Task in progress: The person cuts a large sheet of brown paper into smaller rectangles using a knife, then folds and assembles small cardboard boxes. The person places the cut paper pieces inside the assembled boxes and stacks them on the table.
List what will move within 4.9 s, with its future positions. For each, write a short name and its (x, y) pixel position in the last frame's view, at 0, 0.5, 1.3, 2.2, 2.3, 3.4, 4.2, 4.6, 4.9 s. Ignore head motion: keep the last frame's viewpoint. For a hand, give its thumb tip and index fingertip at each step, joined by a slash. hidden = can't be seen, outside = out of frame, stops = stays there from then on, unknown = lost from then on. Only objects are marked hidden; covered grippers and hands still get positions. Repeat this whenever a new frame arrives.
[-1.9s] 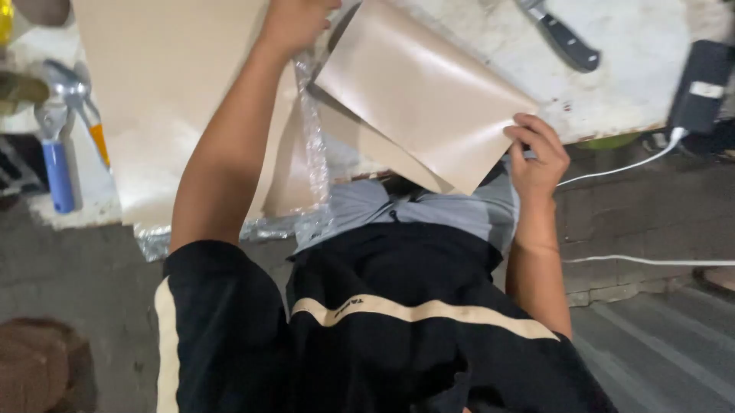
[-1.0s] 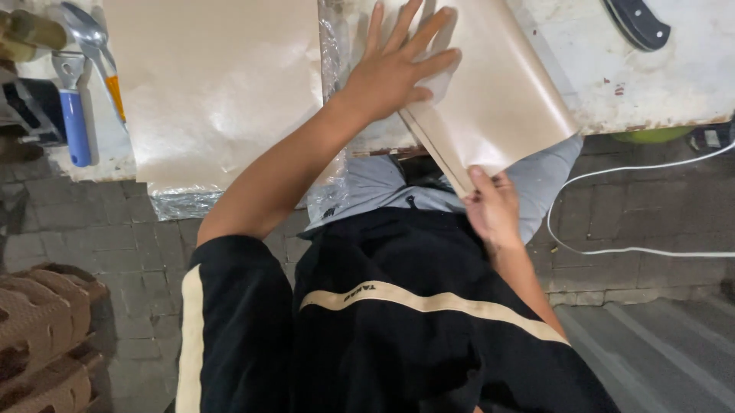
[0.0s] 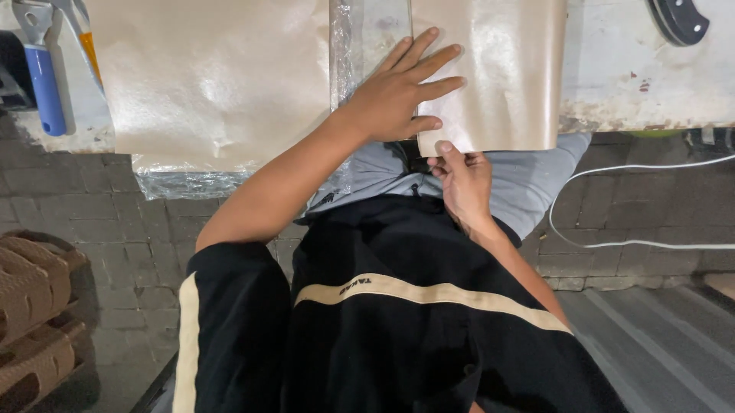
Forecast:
folded brown paper sheet: (487, 60) (488, 61) (487, 52) (485, 34) (488, 33) (491, 29) (488, 30) (487, 33) outside
left hand: (441, 125)/(465, 82) (440, 126)/(465, 84) (429, 117)/(462, 74) (503, 58)/(548, 6) (500, 58)/(547, 5) (498, 80)/outside (501, 40)/outside (501, 29)/outside outside
right hand: (443, 142)/(443, 147) (433, 147)/(435, 153) (472, 164)/(483, 156) (474, 130)/(498, 84) (484, 138)/(509, 92) (528, 175)/(560, 124) (514, 102)/(561, 42) (523, 162)/(564, 111) (585, 192)/(620, 164)

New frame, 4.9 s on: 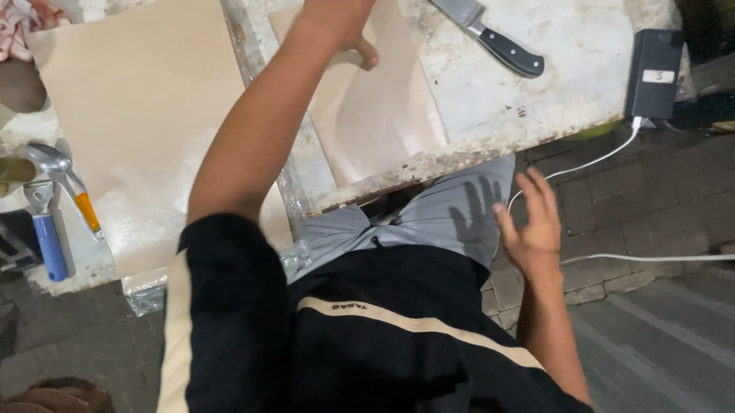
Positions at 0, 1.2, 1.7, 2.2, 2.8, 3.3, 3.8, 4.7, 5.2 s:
folded brown paper sheet: (358, 78) (368, 111) (372, 112) (376, 103) (376, 102) (381, 99) (388, 121) (391, 132) (395, 141)
black-handled kitchen knife: (462, 11) (479, 251) (454, 231) (452, 183) (459, 165) (468, 175) (456, 204) (465, 186) (462, 172)
left hand: (364, 66)/(364, 11) (365, 190)/(354, 180) (385, 208)/(380, 190) (451, 168)/(445, 114) (459, 167)/(459, 117) (459, 175)/(461, 120) (450, 152)/(448, 98) (449, 176)/(450, 121) (441, 136)/(440, 86)
right hand: (498, 206)/(518, 176) (491, 303)/(501, 288) (461, 274)/(468, 259) (453, 230)/(463, 212) (461, 213)/(469, 198) (472, 225)/(480, 208) (453, 253)/(464, 239) (461, 239)/(470, 224) (452, 225)/(459, 205)

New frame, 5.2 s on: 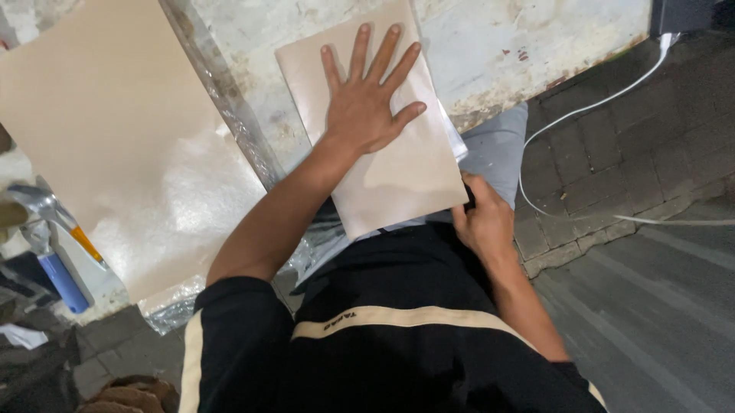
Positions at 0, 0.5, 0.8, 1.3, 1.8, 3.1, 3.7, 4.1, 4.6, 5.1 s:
folded brown paper sheet: (377, 120) (376, 119) (375, 122) (373, 123) (379, 152) (373, 151) (332, 8) outside (388, 92) (392, 60)
black-handled kitchen knife: (456, 142) (454, 123) (454, 135) (450, 120) (449, 131) outside outside stops
left hand: (427, 107)/(417, 46) (428, 105)/(417, 45) (425, 102)/(414, 43) (418, 80)/(409, 18) (430, 119)/(429, 60) (350, 141)/(288, 103) outside outside (325, 128)/(336, 132) (337, 121)/(324, 125)
right hand: (455, 198)/(460, 176) (453, 182)/(461, 156) (457, 194)/(463, 173) (467, 197)/(465, 161) (451, 191)/(458, 168) (505, 16)/outside (441, 117)/(444, 94) (460, 136)/(460, 124) (457, 108)/(437, 102) (451, 128)/(464, 129)

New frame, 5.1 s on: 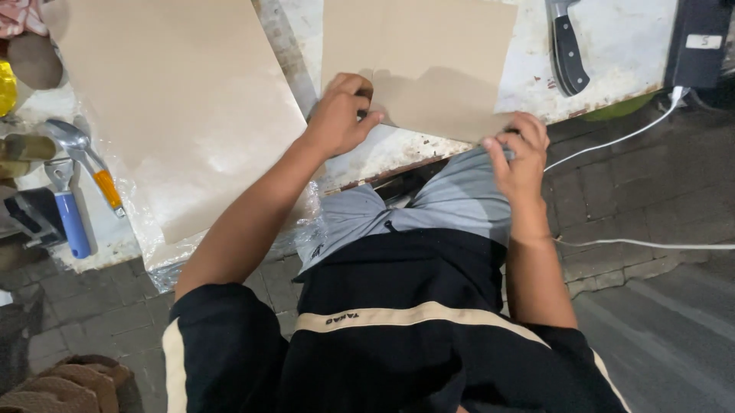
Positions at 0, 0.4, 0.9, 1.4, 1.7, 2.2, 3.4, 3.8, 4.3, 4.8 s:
folded brown paper sheet: (442, 69) (439, 95) (439, 92) (439, 88) (442, 90) (441, 91) (435, 85) (435, 88) (441, 129) (451, 122)
left hand: (381, 115)/(367, 117) (380, 104)/(367, 107) (382, 94)/(368, 106) (384, 94)/(366, 84) (392, 98)/(403, 69) (396, 101)/(400, 73) (396, 109)/(397, 66) (387, 115)/(390, 67) (403, 167)/(407, 156) (391, 173)/(398, 146)
right hand: (484, 139)/(495, 142) (488, 120)/(496, 135) (488, 111)/(495, 132) (488, 104)/(497, 133) (488, 111)/(496, 134) (492, 111)/(496, 134) (422, 109)/(457, 59) (528, 119)/(574, 87) (486, 162)/(483, 122) (509, 133)/(503, 133)

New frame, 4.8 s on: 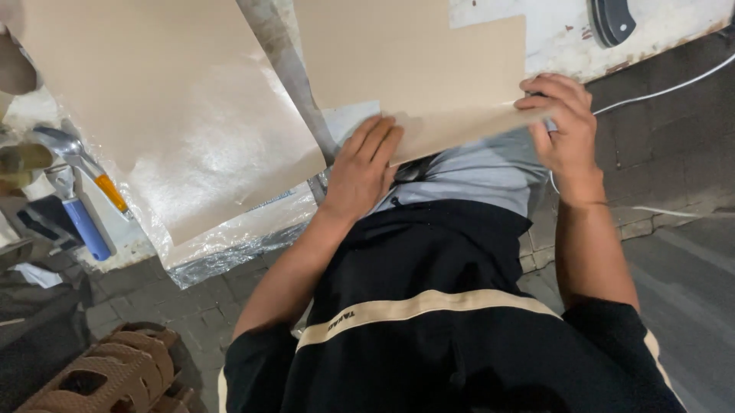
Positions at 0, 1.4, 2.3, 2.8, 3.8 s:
folded brown paper sheet: (459, 98) (449, 76) (442, 94) (446, 86) (448, 72)
black-handled kitchen knife: (609, 14) (609, 14) (609, 14) (609, 14) outside
left hand: (395, 160)/(400, 130) (393, 121)/(400, 101) (446, 121)/(430, 85) (433, 120)/(422, 75) (380, 104)/(372, 113)
right hand: (528, 108)/(521, 106) (505, 78)/(528, 93) (494, 83)/(521, 93) (405, 113)/(402, 63) outside

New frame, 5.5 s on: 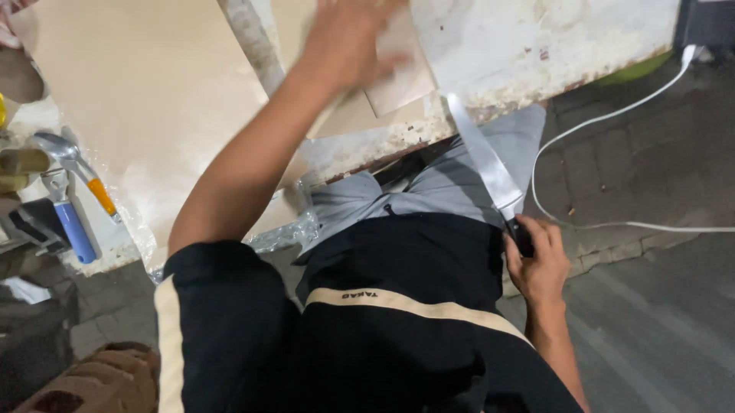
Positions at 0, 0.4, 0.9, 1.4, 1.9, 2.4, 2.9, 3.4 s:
folded brown paper sheet: (381, 44) (384, 49) (392, 64) (414, 79) (422, 83) (422, 96) stops
flat brown paper half-sheet: (342, 52) (342, 52) (348, 58) (372, 61) (385, 61) stops
black-handled kitchen knife: (496, 178) (481, 179) (462, 160) (447, 157) (462, 164) (460, 158) (455, 150) (460, 140)
left hand: (409, 89)/(409, 22) (402, 120)/(405, 50) (419, 119)/(415, 56) (456, 111)/(438, 41) (465, 120)/(449, 51) (463, 143)/(450, 68) (459, 105)/(449, 43) (459, 106)/(448, 43)
right hand: (508, 233)/(520, 215) (497, 231)/(504, 215) (470, 215)/(480, 191) (434, 208)/(440, 199) (455, 195)/(446, 199) (450, 195)/(440, 198) (440, 183)/(432, 185) (442, 176)/(438, 191)

